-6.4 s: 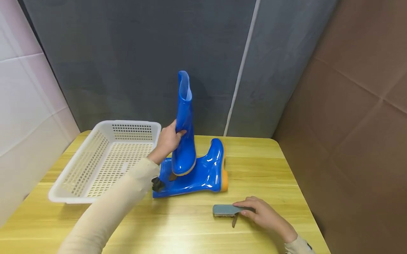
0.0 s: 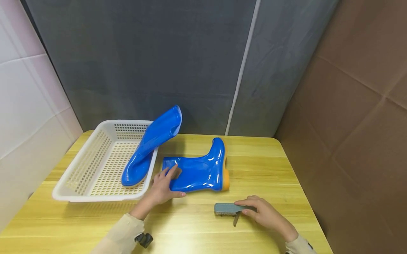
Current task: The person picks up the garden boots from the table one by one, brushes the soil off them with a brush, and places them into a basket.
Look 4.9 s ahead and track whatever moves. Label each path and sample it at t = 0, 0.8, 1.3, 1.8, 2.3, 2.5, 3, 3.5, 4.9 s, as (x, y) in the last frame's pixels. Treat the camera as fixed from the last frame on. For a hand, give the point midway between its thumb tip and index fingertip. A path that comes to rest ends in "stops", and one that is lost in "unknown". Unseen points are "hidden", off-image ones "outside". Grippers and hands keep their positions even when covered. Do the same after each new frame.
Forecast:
blue rubber boot: (200, 172) (200, 171) (205, 168) (209, 166) (212, 164) (213, 164) (214, 165) (215, 164) (222, 164)
brown clump of soil: (177, 172) (177, 173) (183, 166) (188, 163) (196, 160) (197, 160) (199, 161) (201, 161) (211, 158)
left hand: (173, 177) (163, 176) (167, 168) (173, 159) (178, 154) (180, 155) (184, 162) (186, 162) (201, 158)

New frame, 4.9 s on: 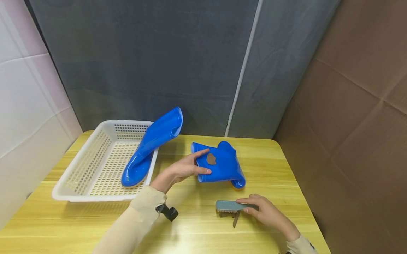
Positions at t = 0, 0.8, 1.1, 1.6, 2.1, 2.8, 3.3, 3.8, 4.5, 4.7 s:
blue rubber boot: (222, 165) (225, 168) (223, 171) (221, 171) (219, 176) stops
gray-blue scrub brush: (232, 206) (237, 205) (237, 203) (238, 183) (230, 168) (220, 155) (219, 160) (220, 171) (220, 172) (220, 162)
brown clump of soil: (211, 159) (217, 162) (215, 166) (212, 169) (210, 170) (210, 170) (211, 171) (210, 177) (209, 175) (209, 174)
left hand: (201, 159) (205, 166) (203, 170) (201, 174) (198, 176) stops
right hand: (231, 204) (235, 203) (237, 201) (235, 183) (228, 167) (218, 154) (216, 158) (219, 168) (219, 169) (218, 160)

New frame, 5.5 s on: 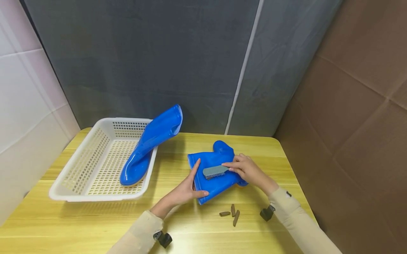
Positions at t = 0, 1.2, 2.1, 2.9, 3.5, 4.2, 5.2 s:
blue rubber boot: (219, 175) (219, 173) (218, 171) (218, 171) (218, 170) (218, 170) (224, 165)
gray-blue scrub brush: (218, 171) (219, 161) (224, 183) (229, 188) (232, 197) (233, 207) (234, 206)
brown clump of soil: (209, 179) (209, 175) hidden (222, 184) (227, 191) (232, 198) (232, 198)
left hand: (196, 174) (194, 174) (194, 174) (193, 174) (192, 174) (192, 173) (202, 159)
right hand: (217, 167) (218, 159) (222, 178) (229, 185) (232, 194) (232, 203) (233, 202)

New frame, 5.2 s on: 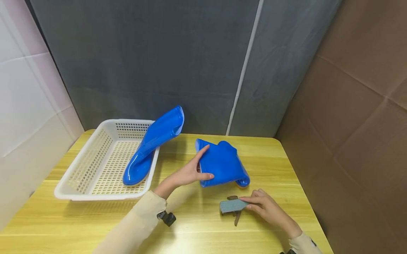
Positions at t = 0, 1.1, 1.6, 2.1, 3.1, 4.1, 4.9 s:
blue rubber boot: (225, 164) (241, 162) (243, 163) (243, 164) (245, 162) (246, 159) (250, 160)
left hand: (203, 159) (241, 136) (253, 130) (261, 136) (261, 137) (263, 145) (259, 141)

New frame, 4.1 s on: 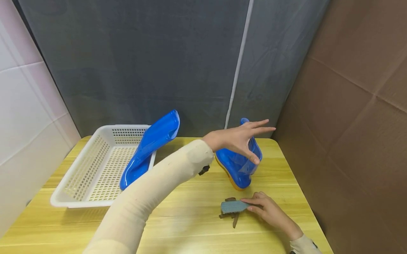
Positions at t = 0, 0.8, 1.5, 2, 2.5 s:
left hand: (258, 146) (254, 142) (249, 144) (244, 146) (242, 140)

